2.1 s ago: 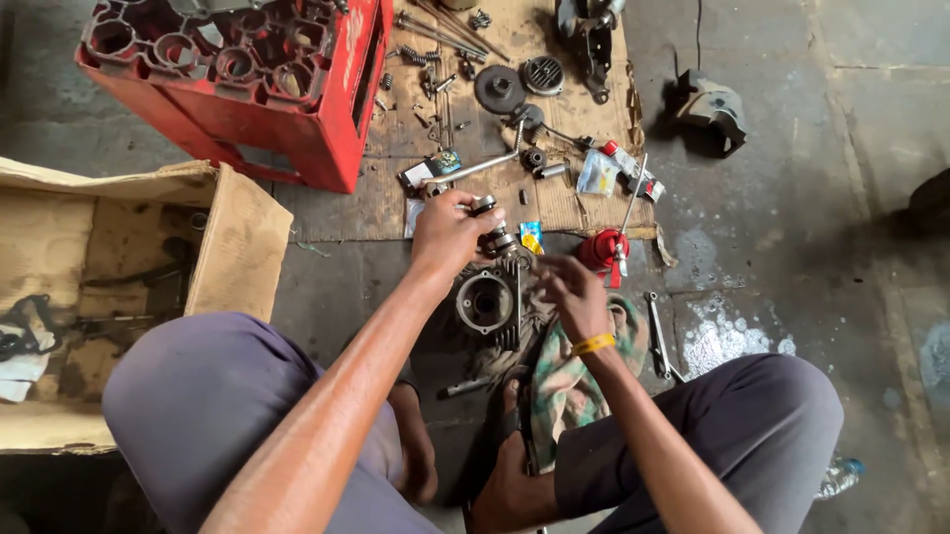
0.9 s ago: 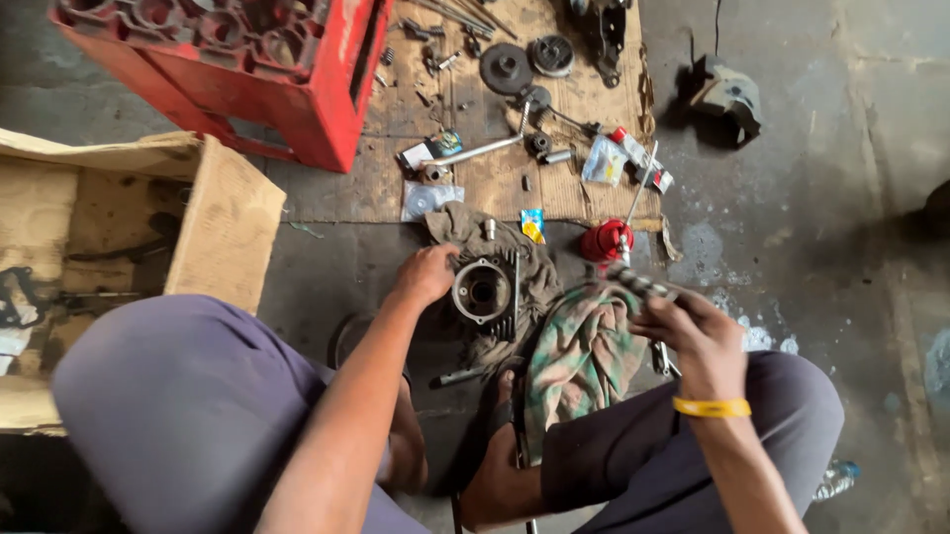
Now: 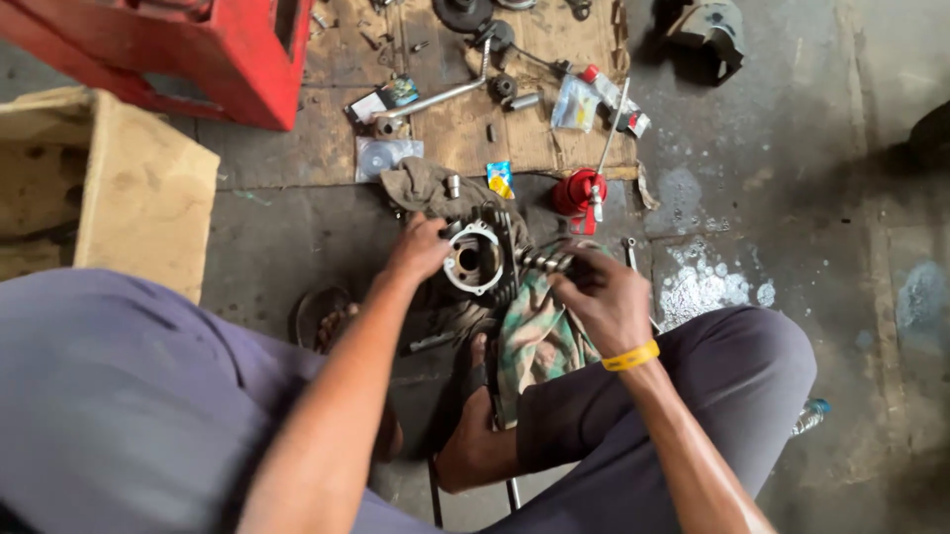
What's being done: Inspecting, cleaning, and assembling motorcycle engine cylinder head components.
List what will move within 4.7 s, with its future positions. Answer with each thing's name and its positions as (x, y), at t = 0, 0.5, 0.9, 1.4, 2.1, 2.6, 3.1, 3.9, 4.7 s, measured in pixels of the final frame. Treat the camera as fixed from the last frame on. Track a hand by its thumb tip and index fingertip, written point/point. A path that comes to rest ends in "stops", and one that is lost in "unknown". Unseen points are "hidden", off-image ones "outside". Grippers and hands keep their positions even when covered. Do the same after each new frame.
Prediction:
steel camshaft: (549, 263) (489, 269) (483, 270) (474, 261) (470, 263) (466, 261) (473, 261) (477, 254) hidden
finned metal cylinder head: (478, 258) (476, 268) (473, 267) (468, 260) (454, 255) (455, 263) (464, 272) (503, 260) (474, 282)
left hand: (443, 245)/(443, 228) (447, 255)/(450, 228) (450, 254)/(454, 231) (449, 250)/(459, 228) (445, 247)/(457, 222) (446, 243)/(458, 222) (462, 266)/(455, 222) (469, 262)/(476, 190) (389, 197)/(400, 135)
right hand: (560, 275)/(570, 250) (493, 285)/(505, 254) (480, 286)/(492, 257) (464, 260)/(496, 267) (469, 274)/(470, 245) (474, 272)/(474, 254) (490, 268)/(520, 245) (480, 268)/(498, 268) (497, 287)/(495, 286)

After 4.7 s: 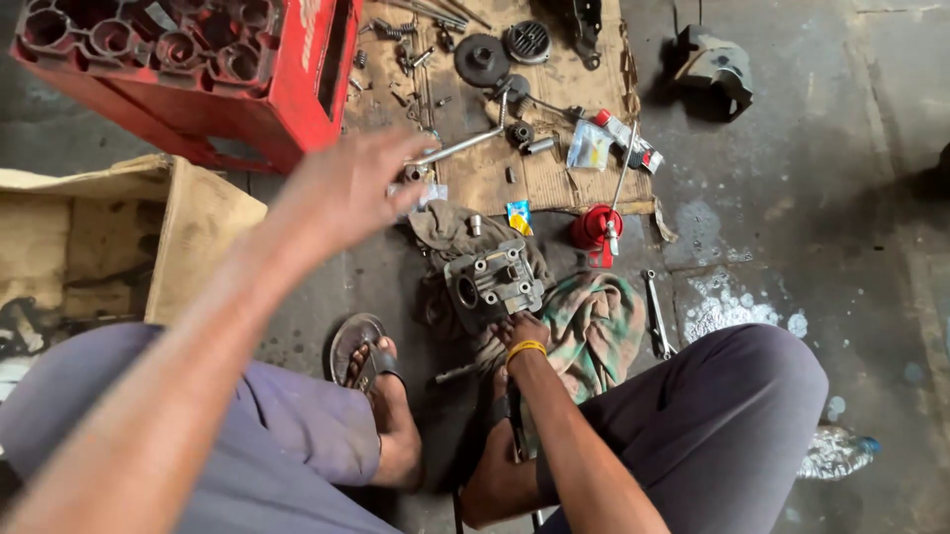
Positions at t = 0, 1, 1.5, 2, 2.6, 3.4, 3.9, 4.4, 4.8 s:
finned metal cylinder head: (493, 288) (474, 407) (474, 407) (474, 407) (474, 407) (474, 407) (520, 304) (475, 274) (500, 303)
green and beige patterned cloth: (589, 329) (574, 351) (606, 357) (673, 431) (448, 438) hidden hidden hidden hidden
left hand: (420, 203)/(427, 154) (424, 243)/(439, 205) (568, 323)/(581, 273) (578, 461)/(578, 413) (475, 451)/(428, 354) unknown
right hand: (516, 310)/(515, 309) (590, 328)/(623, 321) (695, 355)/(688, 322) (578, 505)/(608, 451) (456, 367)/(448, 318) (471, 221)/(483, 196) (442, 332)/(434, 315) (477, 271)/(460, 263) (475, 193)/(467, 188)

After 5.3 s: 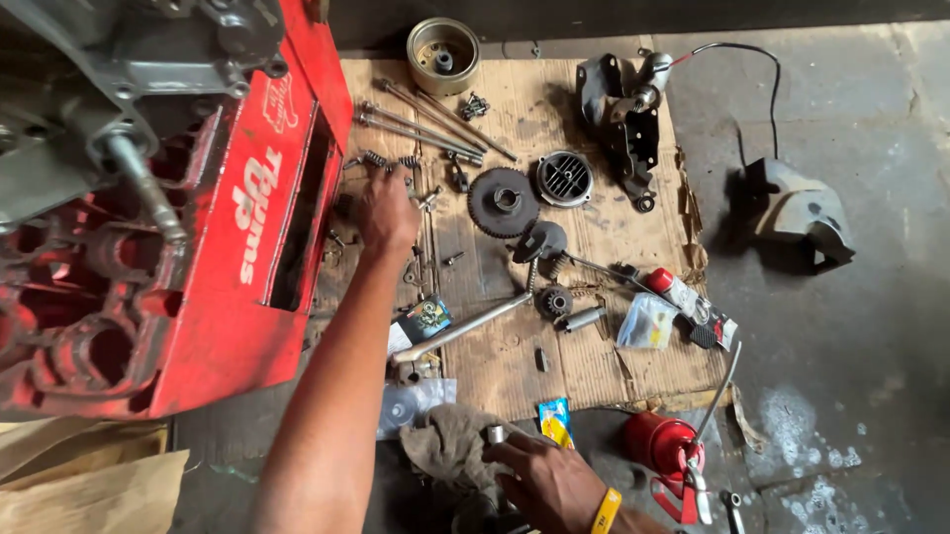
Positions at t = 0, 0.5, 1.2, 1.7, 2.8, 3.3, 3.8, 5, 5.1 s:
small metal rocker arm: (427, 199) (427, 199) (421, 200) (451, 259) outside hidden hidden outside outside
left hand: (409, 202)/(404, 175) (391, 188)/(385, 162) (412, 213)/(400, 197) (453, 259)/(439, 258) outside unknown
right hand: (505, 484)/(491, 457) (516, 471)/(504, 453) (524, 463)/(514, 450) (543, 386)/(529, 372) outside outside outside unknown

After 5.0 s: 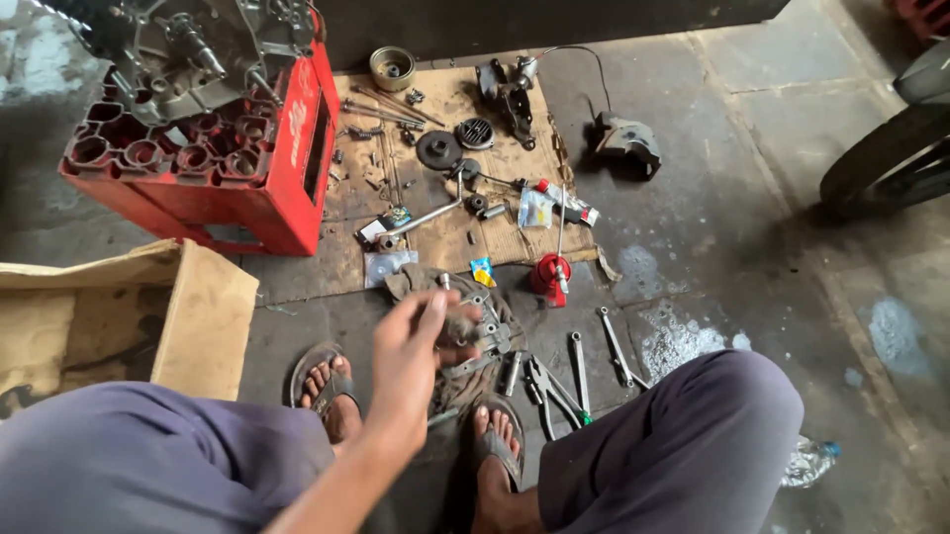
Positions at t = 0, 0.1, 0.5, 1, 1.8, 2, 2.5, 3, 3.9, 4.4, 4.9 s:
steel camshaft: hidden hidden hidden hidden (443, 292) (441, 294) hidden hidden hidden hidden (455, 271)
finned metal cylinder head: (484, 329) (484, 329) (484, 329) (472, 341) (450, 300) (445, 302) (451, 308) (457, 303) (455, 296) (455, 293) (455, 286)
small metal rocker arm: (457, 326) (481, 307) (528, 264) (572, 240) (614, 130) (595, 120) (551, 265) (493, 297) (488, 286) (487, 283) hidden
left hand: (436, 298)/(458, 301) (464, 275)/(482, 278) (513, 242)/(518, 241) (471, 374)/(458, 302) (427, 292)/(427, 267) (452, 297)/(429, 272) (455, 307)/(438, 266) (450, 310)/(445, 276) (454, 304)/(448, 253) (456, 298)/(446, 251) (461, 269)/(444, 240)

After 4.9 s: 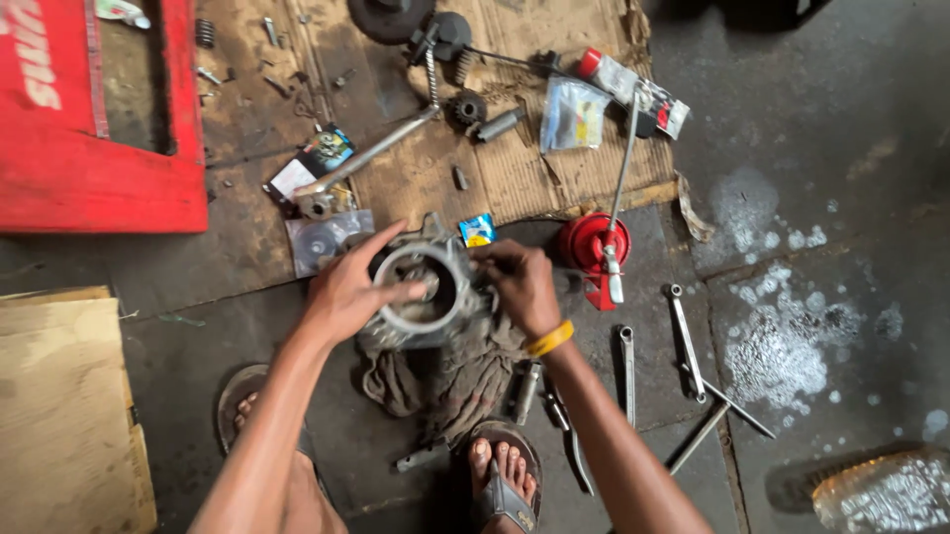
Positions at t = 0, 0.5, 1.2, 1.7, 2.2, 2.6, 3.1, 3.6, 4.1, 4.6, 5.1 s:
steel camshaft: (420, 283) (420, 273) (437, 317) (439, 325) (437, 322) (437, 320) (443, 309) (446, 300) stops
finned metal cylinder head: (425, 292) (422, 281) (440, 324) (440, 332) (439, 329) (436, 327) (443, 317) (443, 305) stops
small metal rocker arm: hidden hidden hidden hidden hidden hidden hidden (570, 387) (557, 398) (564, 393) (553, 375)
left hand: (426, 295)/(401, 216) (434, 282)/(410, 216) (445, 315)/(437, 261) (451, 317)/(444, 265) (451, 316)/(446, 265) (449, 314)/(445, 264) (451, 299)/(433, 254) (413, 275)/(402, 240) (398, 282)/(392, 254) (443, 304)/(445, 282) (552, 385)/(534, 369)
right hand: (484, 267)/(473, 252) (477, 255)/(469, 248) (500, 303)/(491, 295) (497, 304)/(491, 296) (499, 305)/(493, 298) (530, 306)/(517, 294) (564, 409)/(572, 393) (558, 411)/(563, 402) (574, 399)/(580, 384) (592, 379)/(596, 362) (597, 380)/(599, 359)

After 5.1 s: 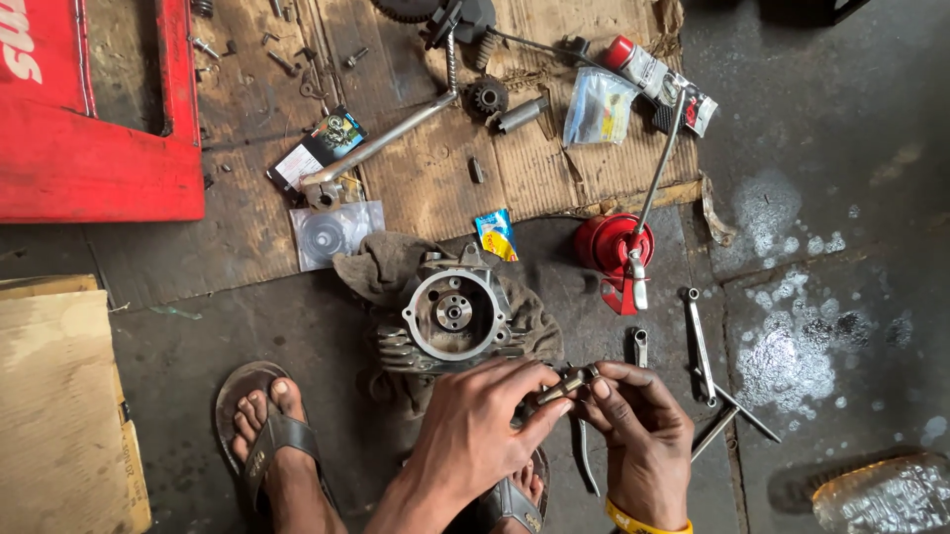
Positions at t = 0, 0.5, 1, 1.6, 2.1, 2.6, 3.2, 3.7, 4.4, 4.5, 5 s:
small metal rocker arm: (563, 387) (562, 381) (575, 381) (570, 387) (564, 389) (562, 385) (564, 379) (567, 381) (552, 364) (536, 354) (475, 303)
left hand: (567, 402)/(547, 385) (562, 396)/(546, 385) (555, 391)/(552, 374) (545, 398)/(563, 372) (540, 401)/(561, 368) (540, 405)/(561, 357) (539, 385)/(548, 347) (548, 386)/(556, 359) (449, 244)/(448, 221) (445, 249)/(446, 222) (439, 305)/(445, 284)
right hand: (606, 391)/(608, 369) (594, 391)/(598, 360) (583, 401)/(600, 357) (579, 412)/(596, 371) (570, 410)/(581, 380) (568, 411)/(580, 384) (580, 406)/(588, 382) (578, 406)/(587, 380) (572, 392)/(581, 366) (551, 379)/(559, 354) (479, 318)/(486, 297)

